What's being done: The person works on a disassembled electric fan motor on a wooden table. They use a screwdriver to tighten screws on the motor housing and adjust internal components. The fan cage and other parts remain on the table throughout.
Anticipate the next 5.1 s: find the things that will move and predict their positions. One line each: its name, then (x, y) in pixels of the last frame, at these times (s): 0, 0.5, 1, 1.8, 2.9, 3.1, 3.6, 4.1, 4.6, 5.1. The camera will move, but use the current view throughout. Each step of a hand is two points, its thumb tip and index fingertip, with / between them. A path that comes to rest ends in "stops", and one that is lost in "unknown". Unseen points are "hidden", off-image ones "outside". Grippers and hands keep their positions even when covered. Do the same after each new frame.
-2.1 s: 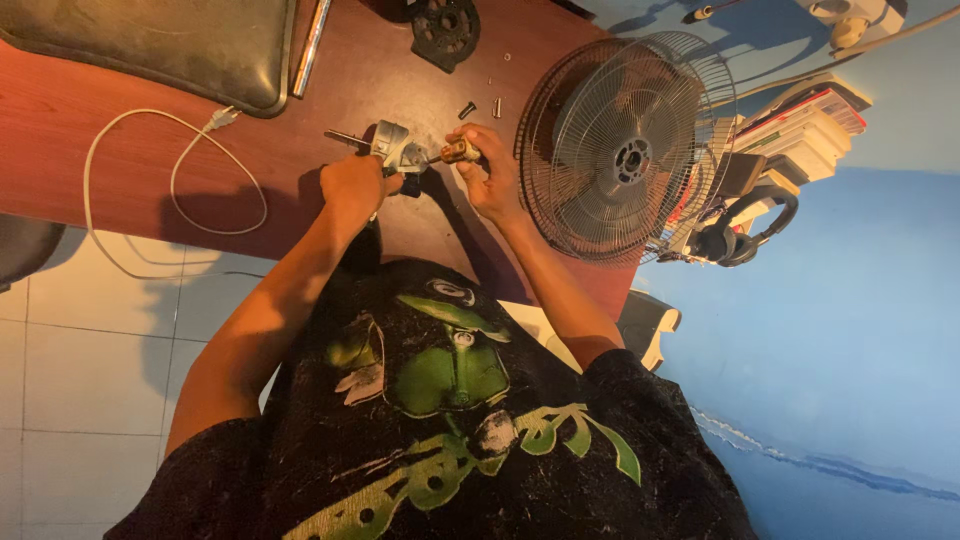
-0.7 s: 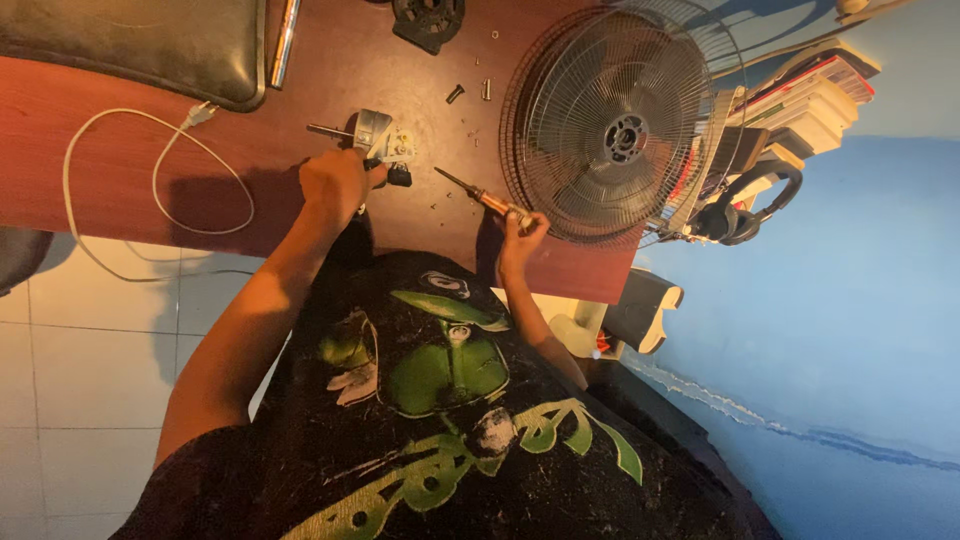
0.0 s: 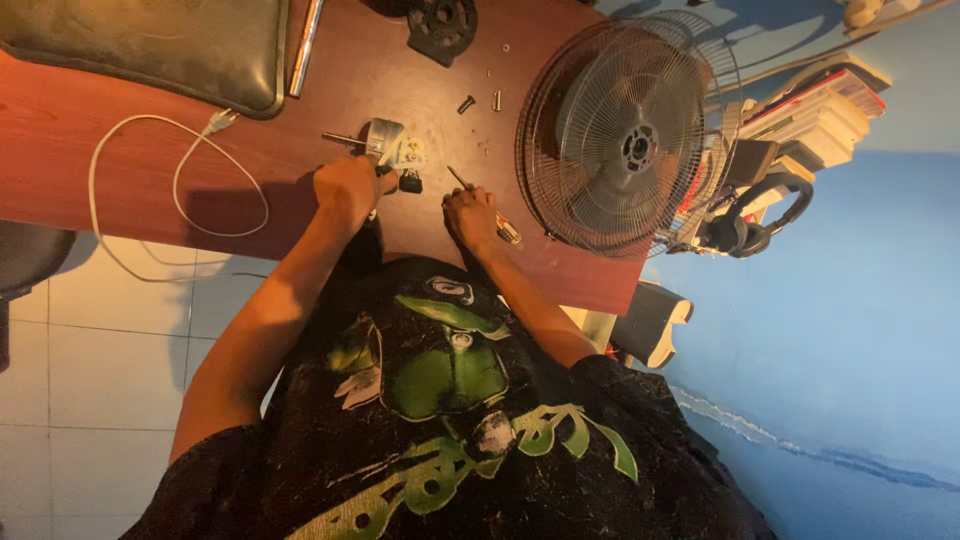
orange-handled screwdriver: (485, 208) (491, 216) hidden hidden hidden (473, 206) (498, 185) (461, 161) (457, 161) (451, 166)
left hand: (397, 173)/(370, 173) (401, 182)/(368, 187) (404, 184)/(371, 186) stops
right hand: (445, 204)/(447, 201) (440, 164)/(440, 163) (431, 160)/(429, 154) (429, 169)/(424, 164) (451, 172)/(451, 171) (480, 228)/(493, 209) (520, 188)/(528, 170) (485, 166)/(495, 136) (479, 164)/(488, 132) (468, 170)/(476, 141)

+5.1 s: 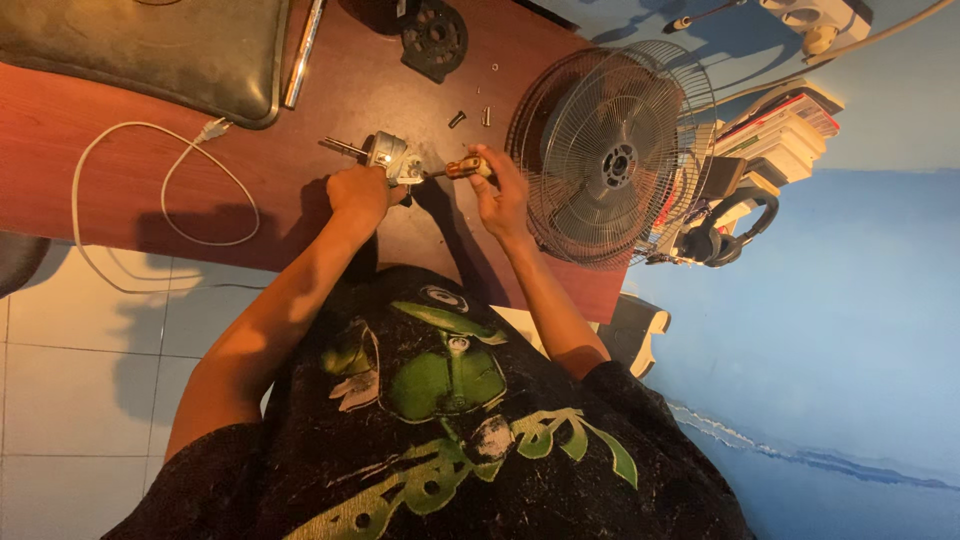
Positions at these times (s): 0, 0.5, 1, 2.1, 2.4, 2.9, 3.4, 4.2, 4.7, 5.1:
orange-handled screwdriver: (456, 170) (442, 175) (440, 175) (449, 187) (449, 187) (431, 168) (435, 173) (458, 166) (456, 167) (463, 158)
left hand: (407, 194)/(371, 198) (406, 195)/(370, 198) (406, 198)/(371, 198) (395, 173)/(356, 173) (380, 183)/(403, 141) (345, 177)/(374, 135) (362, 173)/(390, 141) (378, 179)/(394, 136) stops
right hand: (470, 174)/(478, 147) (451, 183)/(450, 158) (429, 179)/(433, 159) (445, 202)/(445, 184) (443, 203)/(445, 188) (428, 185)/(426, 169) (441, 189)/(441, 163) (476, 174)/(481, 153) (471, 187)/(478, 165) (479, 175)/(490, 148)

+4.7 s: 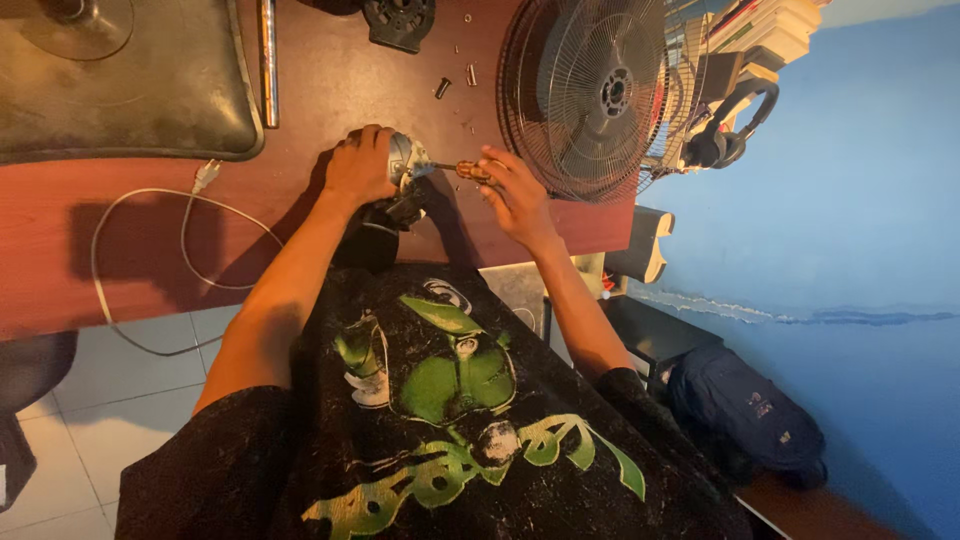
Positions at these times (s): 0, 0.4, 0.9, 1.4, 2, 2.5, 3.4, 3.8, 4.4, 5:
orange-handled screwdriver: (465, 170) (471, 160) (467, 155) (471, 153) (469, 152) (472, 149) (463, 150) (463, 146) (469, 148) (465, 166)
right hand: (485, 186)/(487, 164) (491, 173)/(497, 144) (485, 161)/(487, 138) (491, 159)/(501, 125) (485, 157)/(493, 128) (492, 152)/(506, 112) (488, 161)/(494, 129) (485, 161)/(488, 133) (484, 147)/(493, 118) (483, 191)/(462, 169)

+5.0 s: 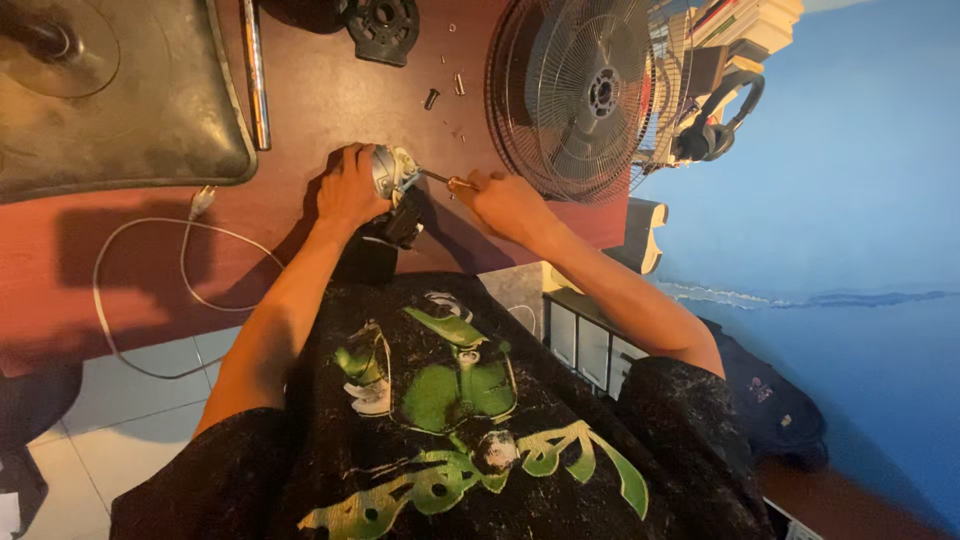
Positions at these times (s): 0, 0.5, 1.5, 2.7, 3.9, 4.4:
orange-handled screwdriver: (456, 183) (461, 185) (466, 184) (463, 180) (475, 180) (466, 179)
right hand: (476, 206)/(453, 186) (479, 201)/(466, 185) (479, 199)/(472, 179) (482, 213)/(461, 178) (470, 179)/(458, 176) (465, 168)/(459, 183)

